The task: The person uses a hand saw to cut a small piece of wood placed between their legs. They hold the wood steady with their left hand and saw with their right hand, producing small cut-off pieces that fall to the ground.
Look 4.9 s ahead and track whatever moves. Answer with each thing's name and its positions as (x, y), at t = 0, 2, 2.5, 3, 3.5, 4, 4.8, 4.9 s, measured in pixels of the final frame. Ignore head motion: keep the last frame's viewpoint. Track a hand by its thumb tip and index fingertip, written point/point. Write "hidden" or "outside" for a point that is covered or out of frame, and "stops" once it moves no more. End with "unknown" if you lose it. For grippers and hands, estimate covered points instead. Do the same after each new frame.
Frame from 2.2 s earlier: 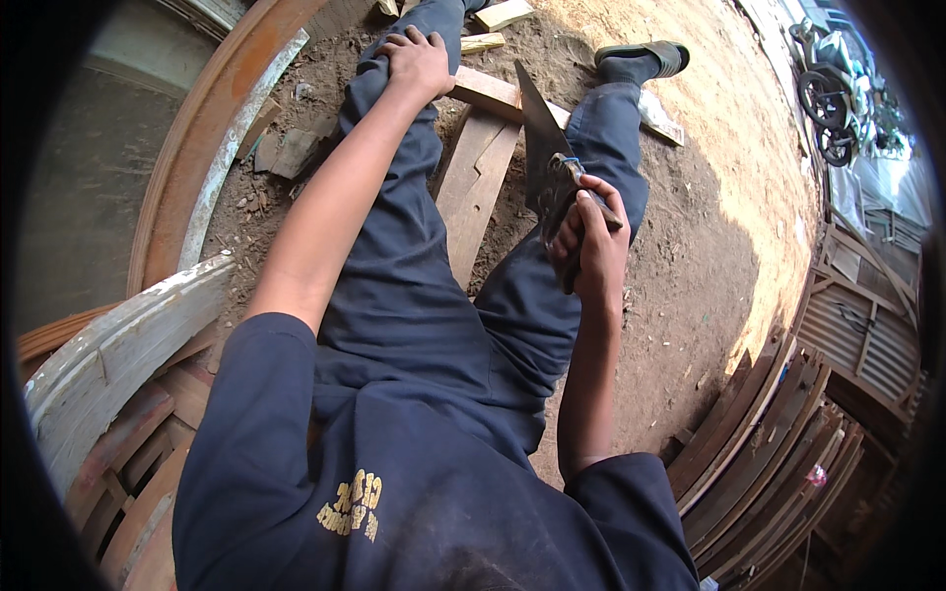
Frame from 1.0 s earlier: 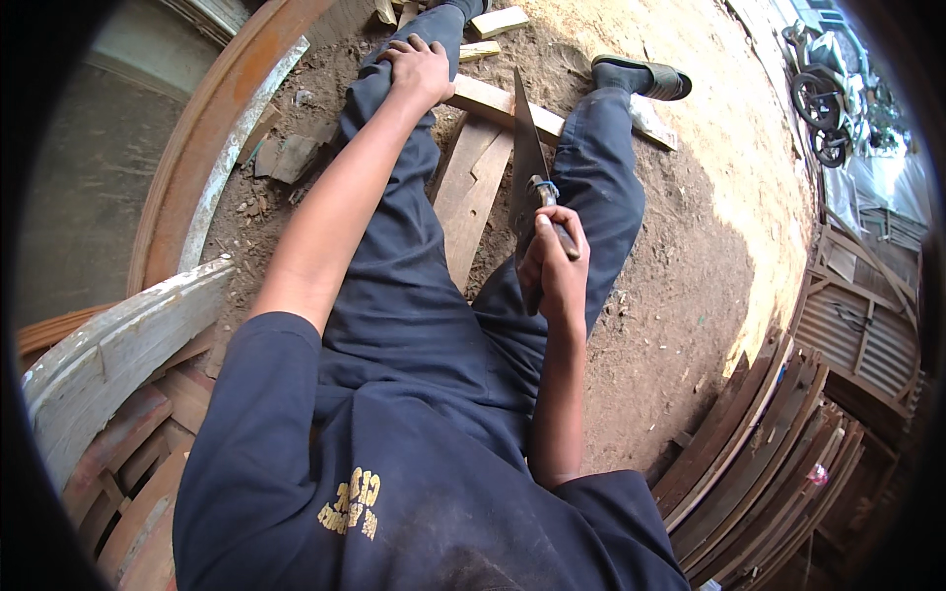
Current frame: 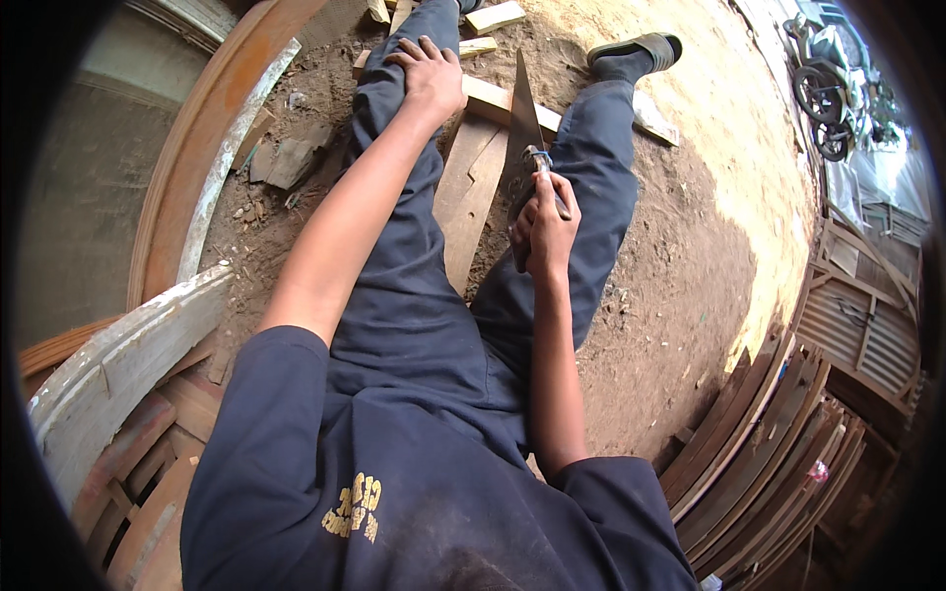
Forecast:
right hand: (540, 180)/(531, 182) (496, 186)/(497, 185) stops

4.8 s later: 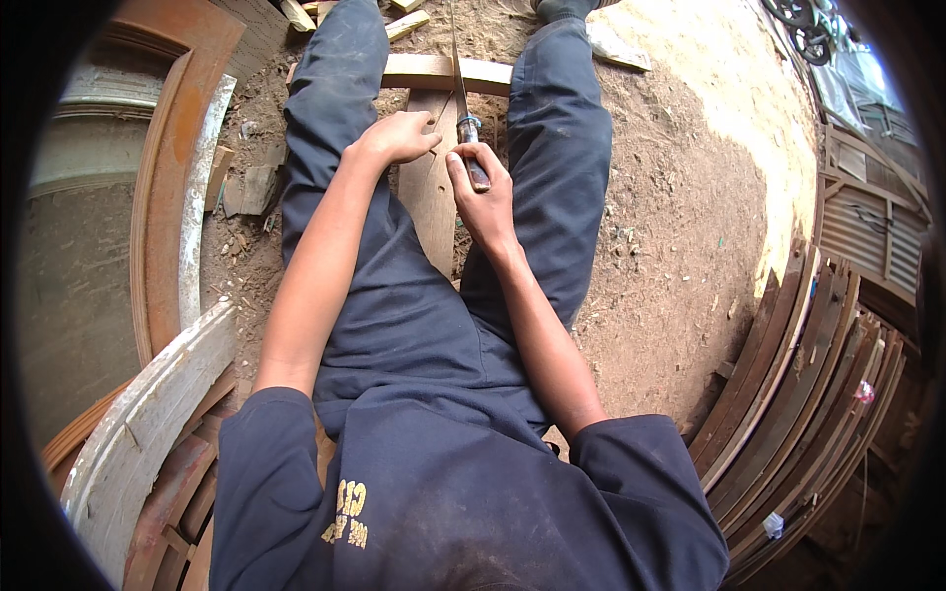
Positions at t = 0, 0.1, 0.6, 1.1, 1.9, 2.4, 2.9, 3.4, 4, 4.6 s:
hand saw with dark wooden handle: (464, 105) (464, 105) (467, 103) (478, 156) (469, 87) (470, 80) (481, 90) (472, 78) (472, 72) (477, 101)
left hand: (435, 138)/(424, 120) (435, 138)/(424, 120) (437, 139)/(426, 120) (409, 135)/(399, 116) (385, 127)/(375, 112) (399, 129)/(385, 121) (405, 139)/(394, 127) (413, 139)/(400, 131) stops
right hand: (452, 157)/(453, 153) (452, 158)/(454, 152) (457, 156)/(459, 153) (492, 229)/(488, 230) (488, 137)/(492, 117) (485, 124)/(494, 103) (498, 134)/(504, 110) (485, 116)/(492, 96) (488, 99)/(492, 85) (488, 155)/(497, 131)

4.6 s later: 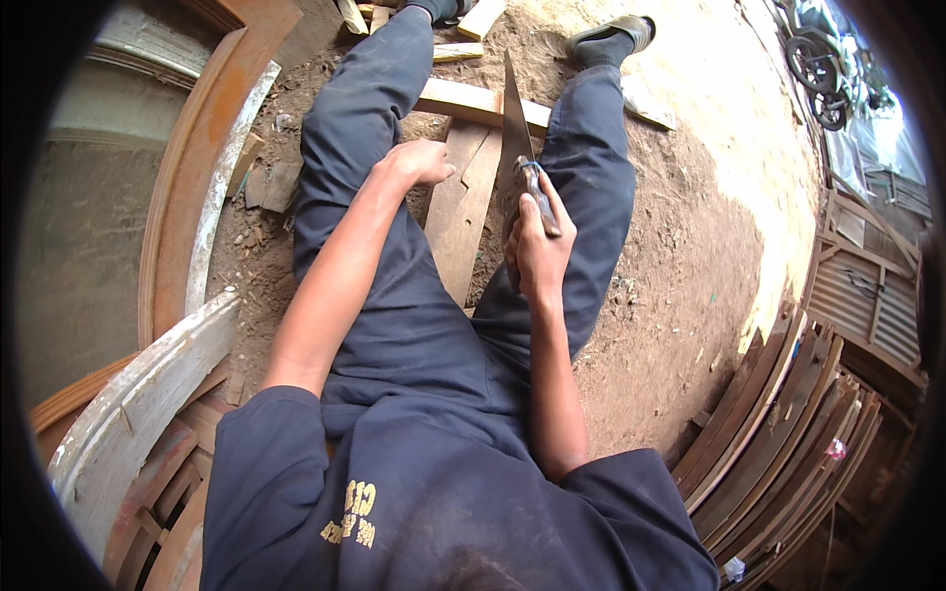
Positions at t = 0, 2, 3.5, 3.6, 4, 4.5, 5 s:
hand saw with dark wooden handle: (520, 145) (509, 148) (519, 123) (514, 135) (520, 120) (508, 138) (504, 155)
right hand: (523, 200)/(533, 176) (501, 192)/(520, 163) (513, 161)/(524, 141) (510, 174)/(524, 151) (513, 159)/(525, 138) (511, 187)/(525, 161) (502, 202)/(521, 177)

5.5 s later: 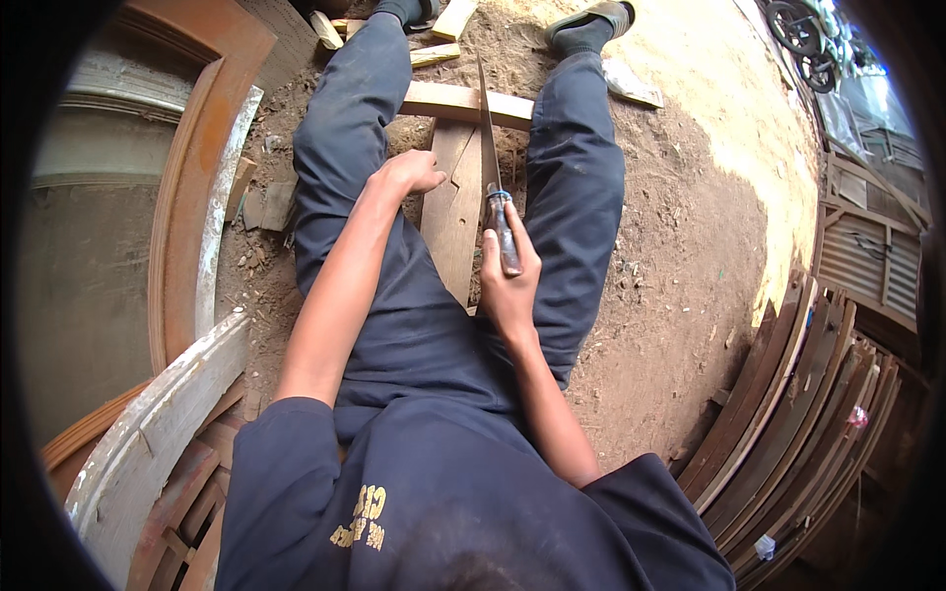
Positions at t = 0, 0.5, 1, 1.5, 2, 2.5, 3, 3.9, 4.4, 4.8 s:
hand saw with dark wooden handle: (492, 167) (491, 173) (489, 148) (495, 121) (495, 128) (489, 126) (499, 131) (486, 145) stops
left hand: (441, 178)/(427, 163) (443, 178)/(429, 163) (445, 179)/(430, 167) (448, 181)/(433, 168) (433, 173)/(420, 159) (410, 167)/(400, 153) (431, 189)/(416, 173) (438, 177)/(433, 125) (432, 172)/(435, 127) (430, 173)/(430, 127)
right hand: (492, 219)/(507, 190) (498, 227)/(513, 198) (490, 197)/(503, 172) (494, 164)/(506, 142) (490, 170)/(508, 146) (482, 169)/(497, 148) (491, 178)/(504, 155) (481, 208)/(501, 177) (482, 217)/(502, 187) (482, 204)/(502, 175)

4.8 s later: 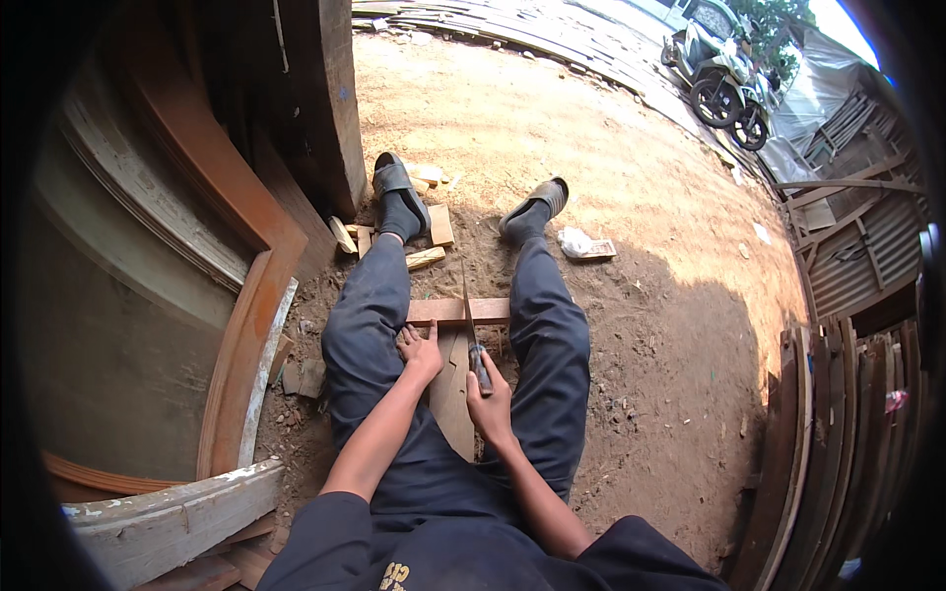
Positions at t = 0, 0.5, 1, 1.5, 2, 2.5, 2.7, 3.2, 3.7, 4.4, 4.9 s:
hand saw with dark wooden handle: (471, 334) (476, 352) (479, 355) (475, 333) (458, 342) (478, 321) (482, 355) (488, 356) (471, 332) (484, 363) (474, 356)
left hand: (434, 357)/(430, 318) (428, 343)/(420, 311) (426, 342)/(420, 309) (431, 347)/(422, 308) (424, 354)/(414, 309) (436, 355)/(423, 310) (434, 359)/(418, 314) (465, 355)/(467, 355) (496, 388)/(470, 372) (433, 520)/(388, 473) (315, 452)/(300, 427)
right hand: (471, 374)/(484, 351) (480, 390)/(490, 366) (485, 394)/(495, 370) (483, 368)/(494, 348) (432, 384)/(443, 359) (469, 354)/(470, 358) (477, 386)/(479, 392) (476, 397)/(481, 398) (467, 372)/(471, 372) (480, 403)/(484, 408) (458, 390)/(462, 392)

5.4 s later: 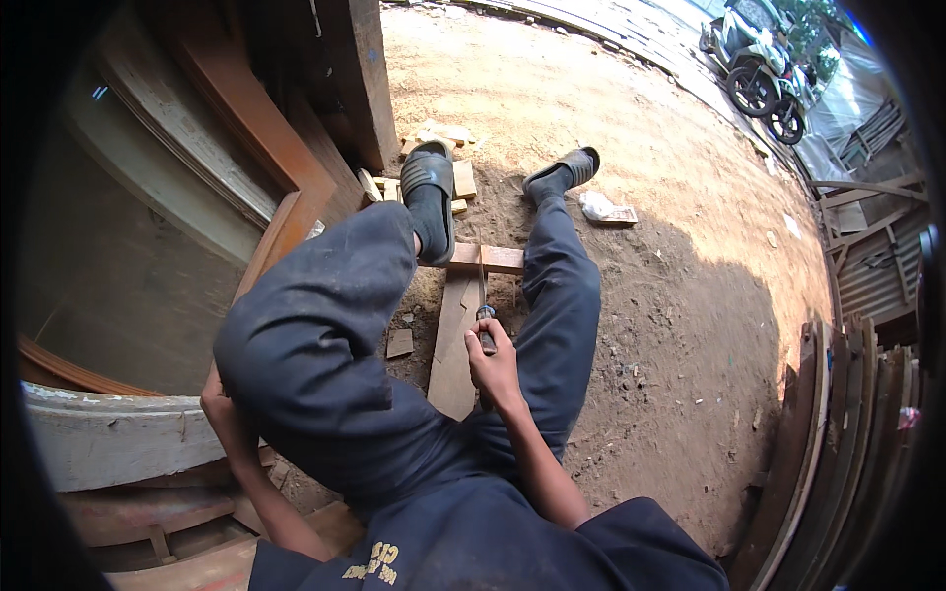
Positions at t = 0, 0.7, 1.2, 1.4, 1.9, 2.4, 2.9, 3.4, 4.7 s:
hand saw with dark wooden handle: (483, 298) (498, 305) (494, 286) (488, 274) (483, 285) (487, 282) (492, 291) (487, 296) (496, 293)
left hand: (238, 354)/(240, 347) (371, 220)/(369, 218) (415, 221)/(410, 212) (396, 236)/(388, 238) (388, 249)/(380, 249) stops
right hand: (470, 333)/(473, 333) (493, 347)/(493, 351) (495, 324)/(494, 329) (496, 315)/(495, 319) (477, 325)/(480, 327) (484, 327)/(487, 329) stops

